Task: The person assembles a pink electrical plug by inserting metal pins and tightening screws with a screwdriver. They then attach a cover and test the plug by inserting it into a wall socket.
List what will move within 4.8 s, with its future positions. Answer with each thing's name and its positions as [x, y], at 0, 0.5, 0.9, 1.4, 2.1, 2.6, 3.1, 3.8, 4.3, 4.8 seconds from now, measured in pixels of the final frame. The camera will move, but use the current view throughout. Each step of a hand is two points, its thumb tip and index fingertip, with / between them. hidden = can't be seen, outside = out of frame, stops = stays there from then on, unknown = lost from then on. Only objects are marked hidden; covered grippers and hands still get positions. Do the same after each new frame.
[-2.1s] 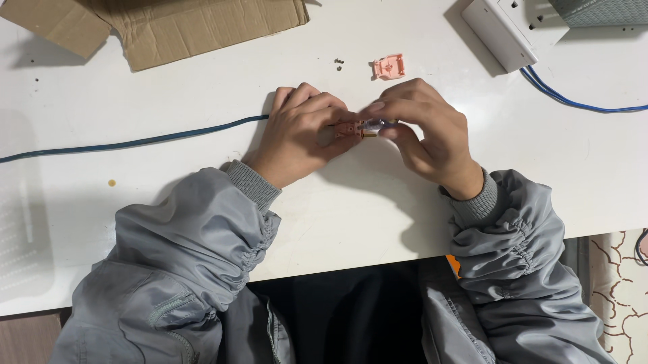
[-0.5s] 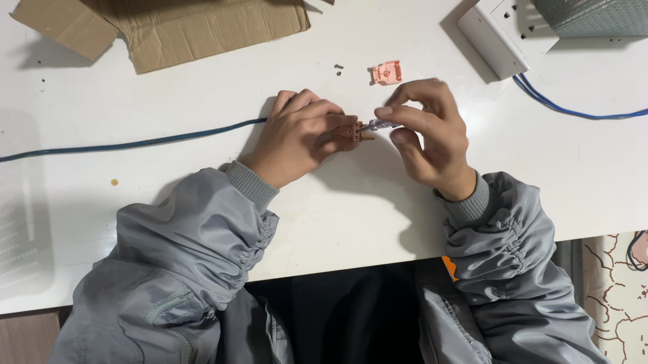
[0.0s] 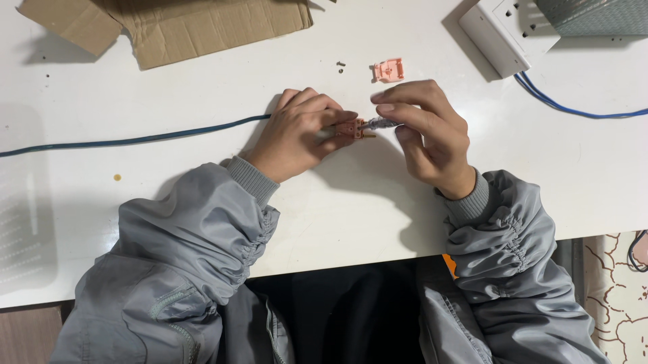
clear-handled screwdriver: [380, 122] [381, 124] [380, 126] [394, 118] [436, 39] stops
left hand: [354, 140]/[353, 121] [352, 141]/[356, 110] [353, 141]/[359, 105] [353, 142]/[357, 105] [330, 137]/[324, 116] [328, 124]/[325, 123] [325, 122]/[323, 126] [329, 124]/[327, 123] stops
right hand: [396, 125]/[378, 111] [394, 129]/[385, 112] [382, 134]/[392, 113] [390, 122]/[415, 105] [446, 68]/[441, 38] [378, 125]/[380, 87] [353, 132]/[357, 110] [393, 81]/[391, 57] [405, 67]/[400, 55] [392, 89]/[395, 63]

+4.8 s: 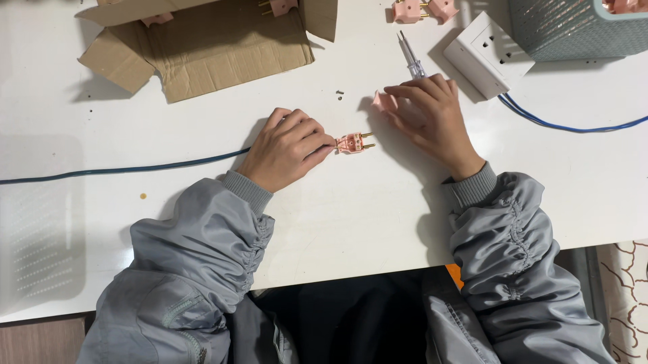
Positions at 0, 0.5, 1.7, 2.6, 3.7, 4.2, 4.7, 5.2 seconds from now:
pink plug cover: [385, 102] [351, 140] stops
tiny metal nut: [339, 98] [339, 98] [339, 98] [341, 95] [342, 141] [352, 132] hidden hidden
right hand: [387, 113]/[388, 91] [358, 151]/[352, 135] [353, 154]/[352, 135] [344, 97]/[346, 93] [345, 139]/[357, 131] [357, 134]/[360, 128] [365, 140]/[358, 142] [344, 89]/[345, 75]

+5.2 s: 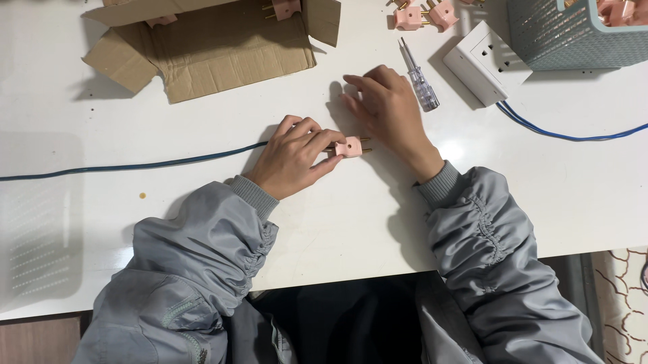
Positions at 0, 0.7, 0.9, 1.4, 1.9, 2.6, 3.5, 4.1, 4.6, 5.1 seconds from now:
pink two-pin plug body with cord: [350, 149] [351, 148] [352, 147] [349, 150] [345, 151] [345, 150] [352, 147] [334, 104] [343, 123] [348, 121]
pink plug cover: [350, 147] [351, 146] [352, 145] [349, 148] [344, 149] [345, 149] [352, 145] [334, 105] [342, 125] [348, 122]
small metal screw: [342, 95] [342, 95] [348, 95] [347, 143] [342, 147] [342, 146] [362, 119] [362, 139] [368, 132] [369, 128]
left hand: [338, 150]/[337, 142] [339, 153]/[338, 148] [340, 153]/[339, 148] [339, 153]/[338, 145] [339, 154]/[338, 146] [341, 155]/[340, 143] [347, 157]/[346, 151] [320, 119]/[326, 108] [329, 125]/[341, 126] [346, 140]/[346, 125]
right hand: [345, 93]/[346, 79] [366, 88]/[363, 87] [354, 97]/[357, 93] [356, 139]/[361, 134] [353, 148]/[357, 140] [355, 143]/[358, 138] [365, 121]/[370, 114] [357, 136]/[361, 130] [353, 135]/[357, 132] [355, 131]/[358, 128]

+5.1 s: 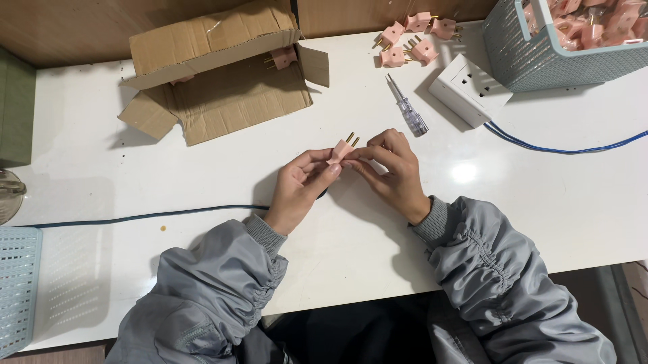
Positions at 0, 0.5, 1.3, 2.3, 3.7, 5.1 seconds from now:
pink two-pin plug body with cord: [341, 151] [343, 157] [311, 134] [308, 132] [330, 150] [301, 131]
pink plug cover: [341, 152] [343, 158] [311, 135] [308, 133] [330, 151] [302, 132]
clear-handled screwdriver: [407, 107] [407, 107] [410, 105] [355, 154] [365, 167] [351, 145]
left hand: [340, 168]/[341, 154] [340, 172]/[338, 158] [309, 147]/[311, 136] [309, 147]/[304, 134] [331, 164]/[327, 152] [306, 145]/[298, 134]
right hand: [348, 159]/[351, 156] [342, 165]/[362, 137] [410, 111]/[415, 108] [361, 156]/[360, 150] [376, 180]/[377, 170] [365, 157]/[367, 152]

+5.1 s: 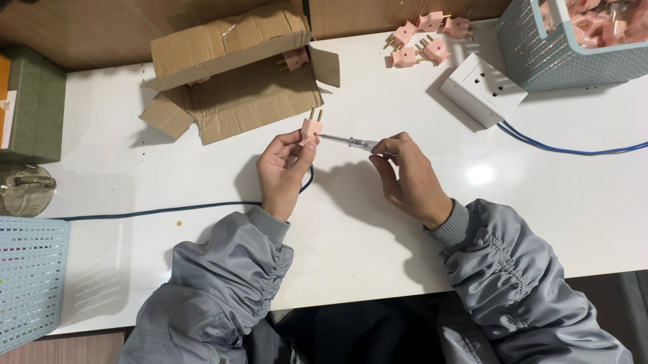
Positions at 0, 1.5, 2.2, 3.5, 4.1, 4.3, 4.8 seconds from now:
right hand: [373, 156]/[376, 151] [376, 161]/[376, 153] [376, 157]/[373, 148] [369, 156]/[370, 144] [370, 156]/[376, 144] [368, 155]/[373, 146] [367, 156]/[377, 134]

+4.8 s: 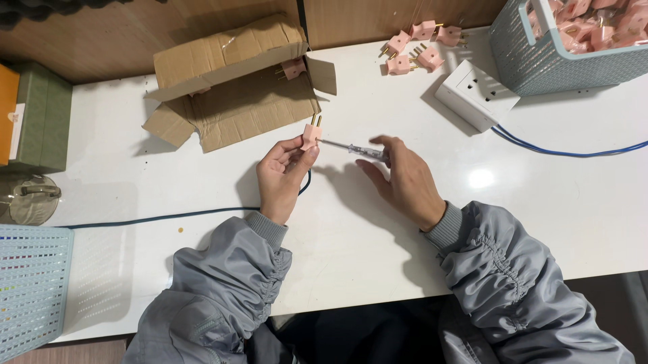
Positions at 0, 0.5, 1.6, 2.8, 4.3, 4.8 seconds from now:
right hand: [365, 162]/[374, 140] [366, 159]/[371, 144] [363, 159]/[367, 149] [366, 167]/[369, 159] [362, 165]/[367, 155] [365, 163]/[372, 151]

